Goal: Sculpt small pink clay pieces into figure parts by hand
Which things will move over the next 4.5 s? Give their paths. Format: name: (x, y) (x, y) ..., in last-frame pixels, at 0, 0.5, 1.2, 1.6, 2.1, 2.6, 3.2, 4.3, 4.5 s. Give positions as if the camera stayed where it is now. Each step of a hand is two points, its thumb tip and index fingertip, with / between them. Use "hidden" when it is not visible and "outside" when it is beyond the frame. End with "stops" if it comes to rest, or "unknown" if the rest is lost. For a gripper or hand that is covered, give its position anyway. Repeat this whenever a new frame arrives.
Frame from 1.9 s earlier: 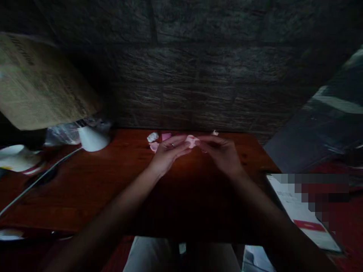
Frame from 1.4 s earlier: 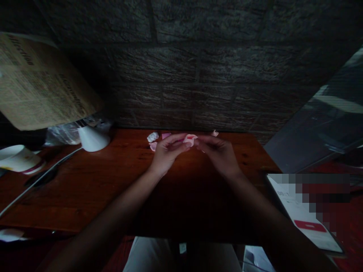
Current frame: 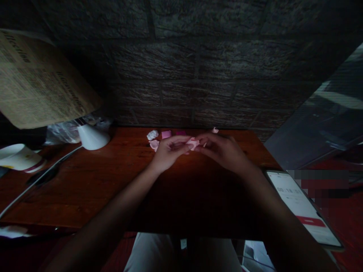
right hand: (196, 150)/(192, 144) (197, 154)/(193, 154) (194, 152)/(192, 154) (196, 147)/(192, 147) (194, 149)/(190, 148) (193, 144)/(190, 146) (192, 145)/(190, 148) (195, 143)/(192, 146) (194, 143)/(194, 134)

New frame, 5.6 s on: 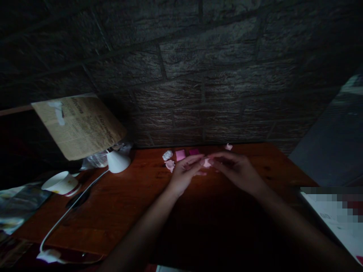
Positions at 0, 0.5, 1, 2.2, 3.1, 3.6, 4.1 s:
left hand: (205, 162)/(205, 155) (207, 164)/(205, 157) (207, 166)/(205, 157) (206, 165)/(205, 159) (207, 164)/(207, 158) (210, 168)/(209, 160) (209, 167)/(208, 159)

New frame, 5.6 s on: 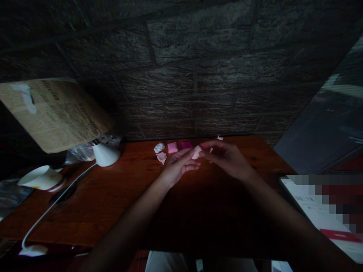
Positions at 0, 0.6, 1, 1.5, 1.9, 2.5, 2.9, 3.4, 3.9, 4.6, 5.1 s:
left hand: (195, 152)/(196, 150) (198, 153)/(200, 155) (199, 153)/(201, 157) (199, 153)/(200, 159) (198, 151)/(200, 160) (198, 152)/(201, 156) (198, 152)/(199, 157) (196, 150)/(199, 153) (198, 152)/(200, 150) (192, 149)/(195, 150) (194, 151)/(197, 151)
right hand: (201, 154)/(199, 149) (197, 160)/(199, 165) (196, 162)/(198, 168) (194, 162)/(197, 167) (195, 158)/(198, 166) (197, 156)/(200, 166) (197, 152)/(206, 166) (201, 147)/(203, 159) (199, 155)/(196, 151) (201, 156)/(197, 151) (199, 159)/(197, 159)

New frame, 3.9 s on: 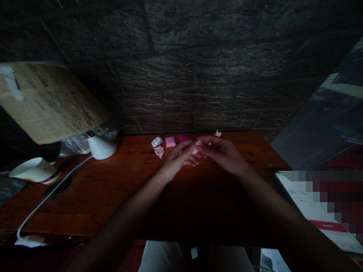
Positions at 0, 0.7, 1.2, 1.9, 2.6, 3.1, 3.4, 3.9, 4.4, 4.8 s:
right hand: (197, 148)/(194, 145) (199, 149)/(195, 145) (197, 152)/(194, 153) (196, 147)/(195, 149) (197, 151)/(196, 152) (197, 154)/(196, 151) (199, 154)/(196, 145) (200, 150)/(198, 143) (199, 155)/(193, 148) (199, 152)/(195, 150)

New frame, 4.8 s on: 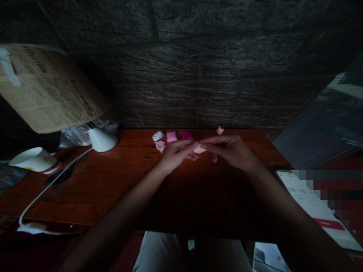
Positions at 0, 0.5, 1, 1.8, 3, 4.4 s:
light pink clay piece: (200, 148) (198, 147) (198, 144) (199, 144) (198, 145) (200, 140)
left hand: (199, 145)/(200, 146) (199, 144)/(199, 143) (200, 150)/(199, 140) (198, 146)/(201, 136) (196, 143)/(198, 136) (198, 139)/(203, 139)
right hand: (201, 148)/(197, 146) (200, 146)/(196, 145) (201, 144)/(198, 141) (202, 141)/(201, 139) (203, 142)/(200, 139) (204, 138)/(201, 133)

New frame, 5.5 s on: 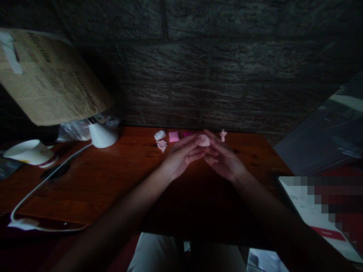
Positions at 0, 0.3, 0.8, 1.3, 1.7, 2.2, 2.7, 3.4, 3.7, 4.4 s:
left hand: (200, 141)/(203, 136) (202, 144)/(203, 137) (205, 146)/(206, 139) (204, 144)/(205, 133) (202, 141)/(205, 133) (203, 146)/(200, 129) (204, 148)/(203, 131) (204, 148)/(204, 133) (205, 149)/(204, 133) (208, 154)/(209, 142)

